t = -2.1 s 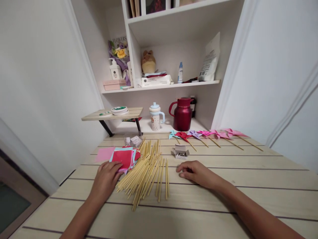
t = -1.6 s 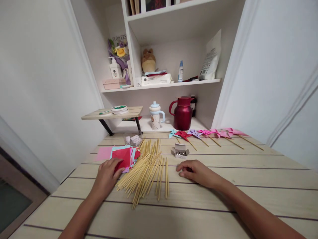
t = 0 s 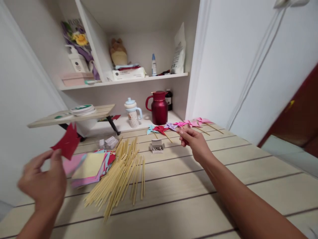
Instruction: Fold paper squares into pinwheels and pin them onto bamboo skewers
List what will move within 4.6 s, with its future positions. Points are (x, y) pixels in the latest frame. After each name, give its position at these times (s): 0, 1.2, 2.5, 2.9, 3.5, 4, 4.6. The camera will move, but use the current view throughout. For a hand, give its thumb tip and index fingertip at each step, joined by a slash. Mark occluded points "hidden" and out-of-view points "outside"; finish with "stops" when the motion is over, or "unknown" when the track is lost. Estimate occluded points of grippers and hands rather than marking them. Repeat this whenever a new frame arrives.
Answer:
red paper square: (68, 143) (155, 144) (162, 147) (158, 153) (153, 153) stops
left hand: (61, 152)/(60, 152) (146, 148)/(147, 149) (148, 151)/(160, 153) (154, 153)/(162, 151) (148, 152)/(152, 149) (147, 151)/(148, 147) (145, 150)/(146, 145)
right hand: (178, 132)/(178, 135) (169, 139)/(162, 141) (168, 141)/(169, 140) (164, 145)/(166, 138) (160, 150)/(163, 136) stops

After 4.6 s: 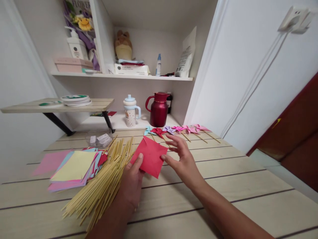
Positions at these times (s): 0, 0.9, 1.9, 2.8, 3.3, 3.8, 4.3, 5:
red paper square: (150, 157) (149, 154) (156, 154) (160, 157) (166, 151) (159, 157) (159, 160) (158, 160)
left hand: (144, 153)/(145, 147) (141, 152)/(147, 146) (153, 157)/(162, 160) (161, 166)/(161, 170) (161, 162)/(153, 149) (161, 161)/(155, 149) (161, 162)/(158, 157) (159, 161)/(159, 158)
right hand: (163, 155)/(166, 137) (154, 170)/(153, 171) (159, 161)/(163, 161) (163, 159)/(158, 152) (168, 149)/(165, 148) (160, 155)/(158, 154) (162, 153)/(158, 154) (163, 151)/(160, 156)

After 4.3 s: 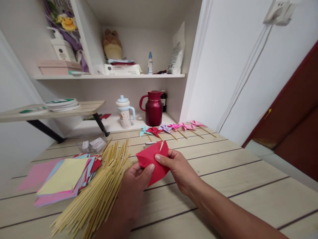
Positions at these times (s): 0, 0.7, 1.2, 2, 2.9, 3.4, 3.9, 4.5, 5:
red paper square: (154, 161) (153, 162) (152, 164) (153, 159) (153, 162) (153, 161) (152, 161) (150, 163) (147, 162)
left hand: (156, 164)/(154, 158) (154, 163)/(155, 160) (153, 165)/(153, 160) (141, 156)/(152, 153) (154, 165)/(152, 171) (150, 162)/(147, 169) (148, 162)/(146, 170) (150, 162)/(151, 158) (148, 163)/(149, 161)
right hand: (156, 155)/(153, 155) (157, 152)/(155, 158) (153, 160)/(152, 157) (156, 155)/(153, 153) (156, 157)/(154, 156) (155, 154)/(151, 158) (152, 163)/(150, 160) (151, 165)/(147, 162) (154, 154)/(154, 162)

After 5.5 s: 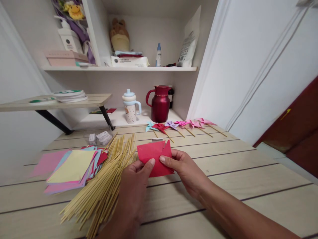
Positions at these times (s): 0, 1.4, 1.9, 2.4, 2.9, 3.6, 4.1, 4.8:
red paper square: (156, 159) (157, 160) (146, 155) (148, 156) (149, 157) (152, 161) (149, 157) (153, 158)
left hand: (156, 159)/(156, 157) (159, 158)/(158, 156) (145, 151)/(148, 148) (147, 152)/(151, 150) (149, 154)/(153, 153) (153, 155)/(157, 152) (150, 153)/(154, 150) (156, 155)/(159, 155)
right hand: (159, 158)/(156, 156) (159, 157)/(156, 157) (165, 157)/(162, 150) (161, 161)/(156, 162) (161, 167)/(157, 160) (161, 167)/(157, 163) (162, 170)/(156, 167) (158, 165)/(163, 169)

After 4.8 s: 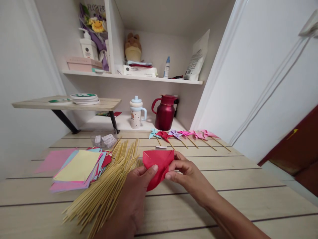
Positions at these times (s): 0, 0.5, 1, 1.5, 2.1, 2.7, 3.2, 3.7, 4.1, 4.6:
red paper square: (158, 166) (161, 167) (162, 169) (155, 161) (153, 160) (157, 163) (157, 164) stops
left hand: (162, 163)/(164, 163) (163, 168)/(163, 170) (166, 169)/(165, 170) (158, 162)/(158, 159) (156, 160)/(156, 158) (162, 163)/(162, 159) (163, 164)/(162, 169) (165, 164)/(164, 164) (164, 164)/(164, 163) (163, 165)/(163, 161)
right hand: (163, 173)/(167, 178) (163, 178)/(169, 182) (168, 179)/(173, 182) (164, 175)/(166, 170) (173, 161)/(176, 163) (165, 170)/(167, 171) (166, 171)/(169, 176) (167, 173)/(170, 178) (166, 173)/(171, 180) (166, 174)/(174, 181)

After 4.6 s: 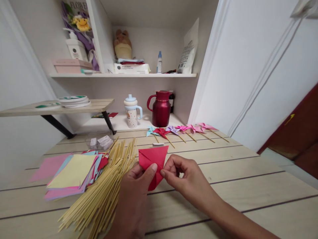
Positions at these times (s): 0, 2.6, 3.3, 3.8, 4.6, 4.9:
red paper square: (153, 165) (159, 160) (160, 162) (155, 160) (149, 158) (148, 161)
right hand: (162, 172)/(170, 178) (160, 165)/(159, 165) (161, 165)/(160, 164) (163, 166)/(164, 143) (164, 160)/(170, 152) (160, 168)/(161, 167)

